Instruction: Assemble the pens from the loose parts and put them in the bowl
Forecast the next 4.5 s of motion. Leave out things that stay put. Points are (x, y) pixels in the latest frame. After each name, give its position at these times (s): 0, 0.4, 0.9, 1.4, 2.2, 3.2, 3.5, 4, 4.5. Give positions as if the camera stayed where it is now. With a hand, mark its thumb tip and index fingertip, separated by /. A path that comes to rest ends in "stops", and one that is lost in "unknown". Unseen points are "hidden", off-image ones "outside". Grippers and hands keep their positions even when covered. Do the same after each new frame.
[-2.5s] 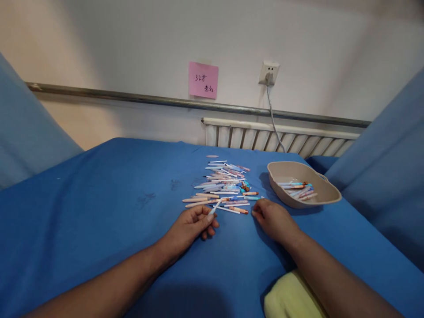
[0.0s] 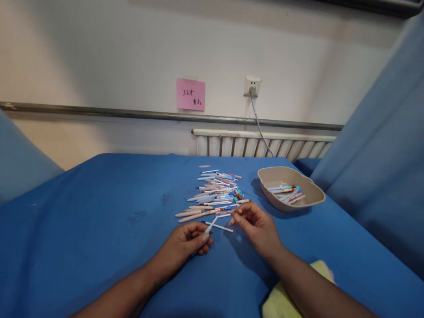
light blue pen barrel with refill: (209, 230) (210, 233) (213, 239) (204, 245) (204, 251) (205, 248) stops
orange upper pen barrel: (234, 220) (247, 209) (233, 222) (224, 235) (223, 244) (227, 245) (220, 250) (218, 248) (219, 246)
left hand: (214, 236)/(212, 236) (215, 240)/(213, 240) (217, 245)/(216, 246) (214, 247)/(216, 249) (214, 254)/(221, 252) (216, 252)/(215, 253) (216, 256)/(217, 254) stops
right hand: (234, 216)/(237, 215) (252, 201)/(251, 204) (236, 215)/(238, 214) (224, 233)/(228, 234) (224, 240)/(226, 250) (220, 252)/(222, 248) (218, 244)/(222, 262) (218, 244)/(222, 256) (218, 244)/(221, 252)

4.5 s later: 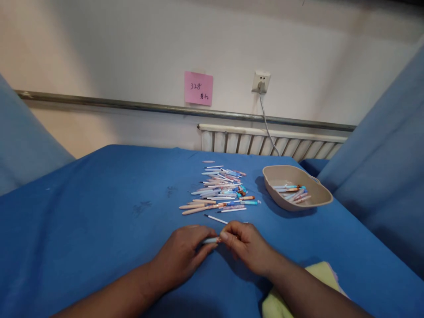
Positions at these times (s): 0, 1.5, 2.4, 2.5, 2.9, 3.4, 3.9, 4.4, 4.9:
orange upper pen barrel: (221, 238) (211, 223) (210, 241) (212, 240) (211, 236) (212, 229) (214, 221) (214, 215) (213, 217)
left hand: (217, 248)/(218, 244) (211, 232)/(213, 232) (207, 238)/(217, 229) (206, 238)/(217, 231) (206, 236)/(215, 230) (210, 233)/(215, 232) (211, 230)/(213, 227) (211, 224)/(214, 225) (209, 226)/(212, 227)
right hand: (220, 237)/(222, 245) (245, 209)/(245, 213) (247, 226)/(245, 227) (247, 226)/(245, 228) (249, 219)/(247, 221) (252, 205)/(246, 200) (252, 203)/(246, 198) (242, 197)/(236, 190) (238, 205)/(237, 196)

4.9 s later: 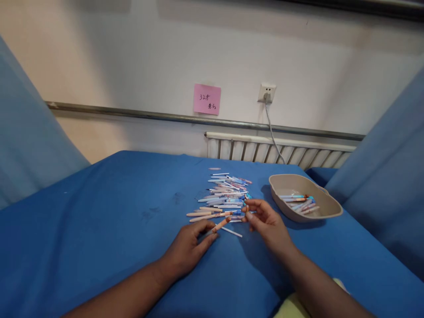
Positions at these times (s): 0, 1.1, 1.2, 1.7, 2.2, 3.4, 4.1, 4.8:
orange upper pen barrel: (221, 224) (229, 235) stops
small brown pen topper: (246, 209) (242, 231) (242, 230) (241, 230) (242, 231) (245, 226) (242, 221) (242, 221)
left hand: (217, 234)/(220, 235) (219, 242)/(225, 237) (220, 242)/(226, 237) (223, 242)/(222, 256) (224, 247)/(226, 254) (226, 246)/(228, 259) (224, 241)/(223, 251) (227, 244)/(223, 253)
right hand: (247, 214)/(246, 204) (247, 232)/(240, 232) (246, 231)/(241, 225) (248, 226)/(242, 225) (248, 227)/(243, 228) (257, 215)/(244, 222) (247, 225)/(240, 216) (248, 226)/(241, 215)

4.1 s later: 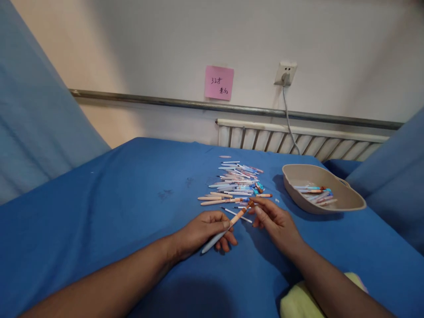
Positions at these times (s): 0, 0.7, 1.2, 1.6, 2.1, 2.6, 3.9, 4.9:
light blue pen barrel with refill: (213, 241) (214, 242) (205, 249) (216, 234) (315, 172) (303, 178) hidden hidden
orange upper pen barrel: (237, 218) (236, 219) (232, 225) (234, 209) (342, 148) (326, 170) hidden hidden
small brown pen topper: (250, 205) (251, 206) (242, 214) (241, 201) (357, 137) (338, 169) (323, 186) (323, 186)
left hand: (233, 222)/(231, 231) (235, 225)/(231, 233) (234, 225)/(230, 232) (236, 214)/(233, 221) (350, 152)/(333, 159) (330, 174)/(321, 174) (215, 192)/(215, 191) (226, 212)/(228, 210)
right hand: (255, 209)/(249, 200) (256, 210)/(250, 200) (249, 219)/(238, 211) (246, 210)/(240, 202) (246, 210)/(239, 203) unknown

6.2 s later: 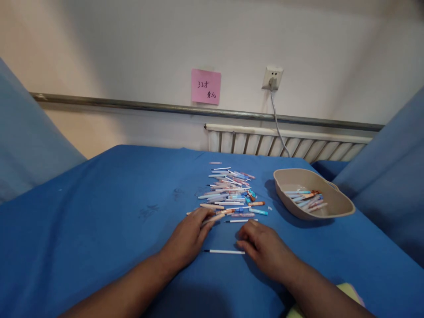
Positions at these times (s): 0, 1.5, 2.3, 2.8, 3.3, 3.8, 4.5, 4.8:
white pen refill: (225, 252) (238, 218) (244, 235) (245, 240) (228, 212) (216, 203) (226, 213) (228, 219)
peach pen barrel: (213, 218) (212, 216) (224, 236) (228, 246) (217, 221) (208, 214) (215, 221) (215, 225)
left hand: (215, 221)/(219, 216) (215, 217)/(221, 213) (228, 241)/(235, 237) (235, 253)/(247, 246) (221, 223)/(225, 223) (214, 212)/(217, 208) (221, 224)/(225, 216) (221, 228)/(228, 223)
right hand: (242, 243)/(241, 243) (252, 223)/(246, 226) (240, 238)/(235, 222) (236, 250)/(230, 225) (261, 206)/(257, 203) (253, 219)/(245, 212) (253, 216)/(251, 215) (256, 211)/(253, 214)

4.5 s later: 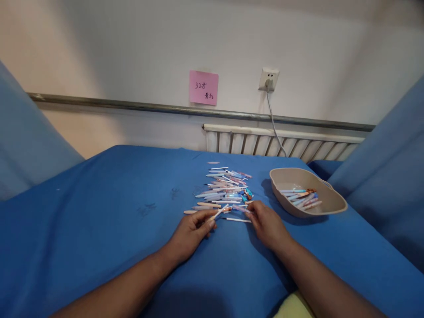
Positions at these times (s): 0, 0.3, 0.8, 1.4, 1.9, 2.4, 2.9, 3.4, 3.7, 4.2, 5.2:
white pen refill: (221, 210) (224, 215) (227, 231) hidden hidden hidden hidden hidden hidden (226, 228) (224, 217)
peach pen barrel: (211, 219) (212, 223) (216, 234) (217, 239) (218, 240) (220, 242) (219, 240) (220, 242) (220, 243) (213, 230) (211, 224)
pink patterned upper pen barrel: (242, 209) (241, 211) (239, 228) (235, 234) (236, 236) (232, 240) (236, 239) (233, 241) (233, 243) (248, 223) (250, 224)
left hand: (217, 222)/(222, 214) (217, 225)/(224, 221) (224, 236)/(231, 237) (223, 245)/(230, 243) (224, 245)/(230, 243) (224, 245)/(229, 245) (223, 244)/(225, 246) (224, 248)/(228, 249) (224, 249)/(228, 248) (218, 231)/(221, 237) (219, 226)/(222, 224)
right hand: (249, 214)/(247, 213) (252, 209)/(248, 212) (239, 229)/(235, 230) (238, 239)/(237, 238) (237, 241)/(236, 241) (235, 241)/(237, 245) (236, 244)/(237, 240) (234, 242)/(238, 248) (233, 242)/(240, 252) (247, 223)/(250, 229) (253, 208)/(252, 200)

